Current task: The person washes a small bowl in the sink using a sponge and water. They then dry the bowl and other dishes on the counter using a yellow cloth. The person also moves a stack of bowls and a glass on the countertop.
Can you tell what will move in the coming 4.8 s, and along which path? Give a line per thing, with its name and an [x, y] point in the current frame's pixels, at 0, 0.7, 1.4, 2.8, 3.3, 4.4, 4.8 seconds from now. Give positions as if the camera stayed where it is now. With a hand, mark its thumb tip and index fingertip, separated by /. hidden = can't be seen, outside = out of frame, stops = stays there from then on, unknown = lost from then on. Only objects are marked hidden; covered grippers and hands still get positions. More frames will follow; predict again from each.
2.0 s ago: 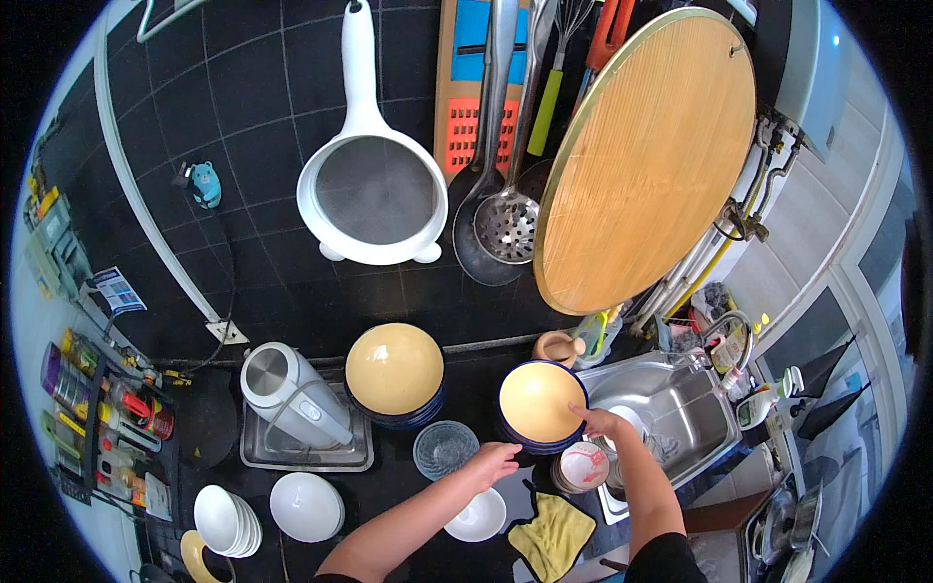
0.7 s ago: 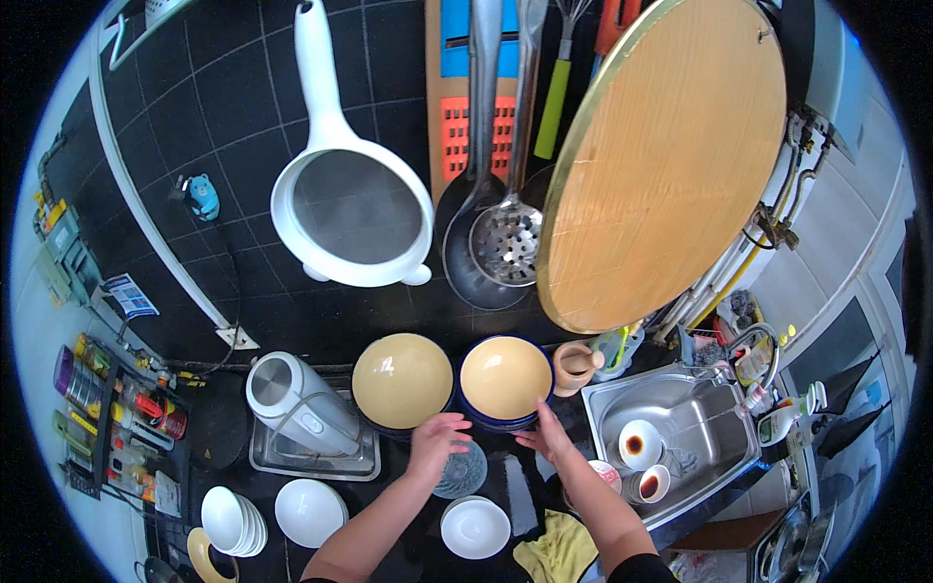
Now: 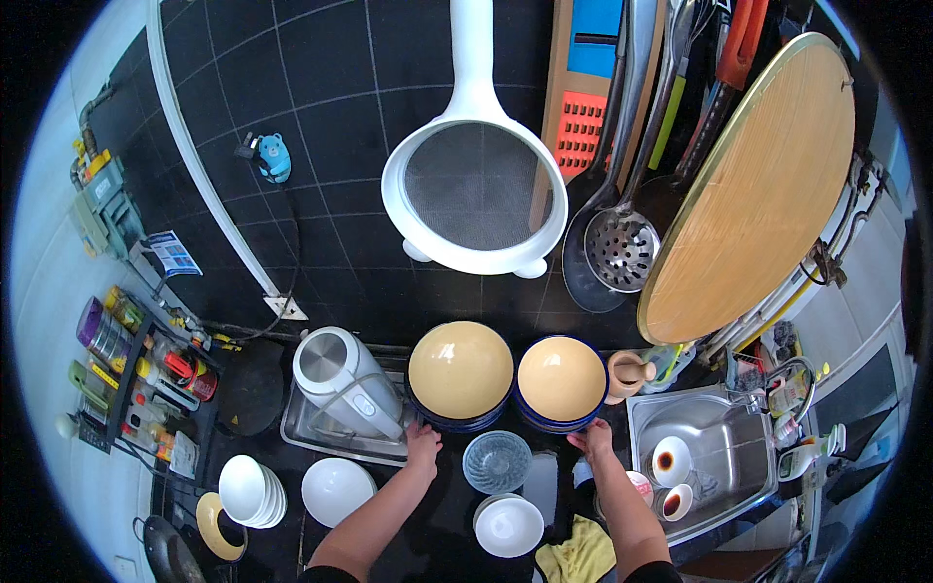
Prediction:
left hand: [435, 437]/[422, 420] [438, 435]/[427, 413] [434, 432]/[429, 413] [317, 439]/[313, 437] [328, 442]/[331, 442] [297, 439]/[289, 430] [391, 487]/[396, 491]
right hand: [587, 418]/[587, 418] [596, 414]/[591, 416] [605, 404]/[597, 408] [442, 444]/[451, 433] [436, 453]/[451, 445] [441, 473]/[445, 452] [633, 516]/[633, 510]

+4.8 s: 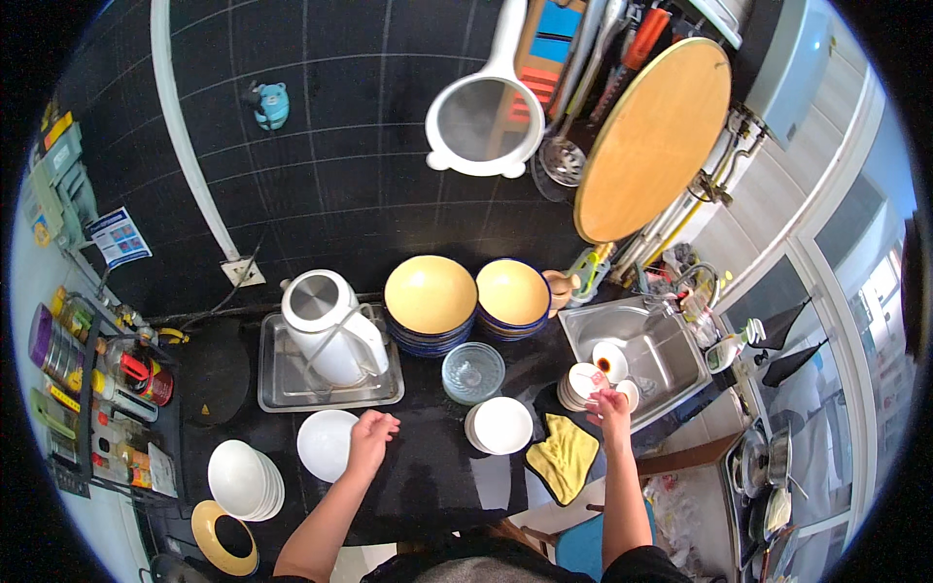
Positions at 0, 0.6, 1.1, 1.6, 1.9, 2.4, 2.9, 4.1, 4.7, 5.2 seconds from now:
stack of small red-patterned bowls: [582, 385] [582, 385] [582, 385] [582, 385] [582, 386] [564, 346] [558, 325] [570, 322] stops
short stack of white bowls: [500, 426] [500, 426] [500, 426] [500, 426] [500, 426] [500, 426] [500, 426] [522, 413] [539, 358] [541, 357]
left hand: [389, 417]/[393, 421] [446, 388]/[434, 385] [445, 393]/[443, 383] [439, 389]/[440, 379] [438, 389]/[437, 383] [435, 388]/[434, 386] [439, 389]/[437, 386] [444, 389]/[440, 383] [446, 393]/[444, 385] [459, 402]/[451, 389]
right hand: [601, 394]/[598, 391] [537, 416]/[533, 411] [534, 415]/[528, 408] [542, 415]/[537, 412] [583, 400]/[573, 411] [562, 360]/[553, 359] [561, 332]/[552, 337] [521, 431]/[518, 418] [530, 378]/[528, 370] [530, 374]/[530, 367]

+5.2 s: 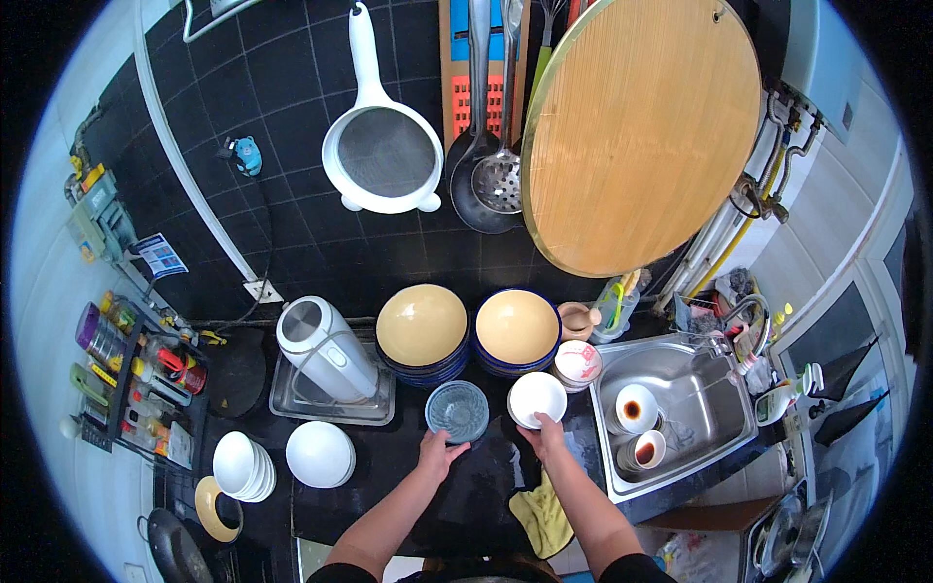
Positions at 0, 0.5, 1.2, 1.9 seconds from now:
stack of clear glass bowls: [456, 412] [456, 411] [474, 403] [490, 398]
left hand: [449, 434]/[447, 419] [447, 434]/[439, 411] [468, 425]/[458, 404] [489, 420]/[463, 406]
right hand: [535, 414]/[541, 405] [475, 424]/[487, 420] [494, 410]/[497, 414] [547, 407]/[534, 415]

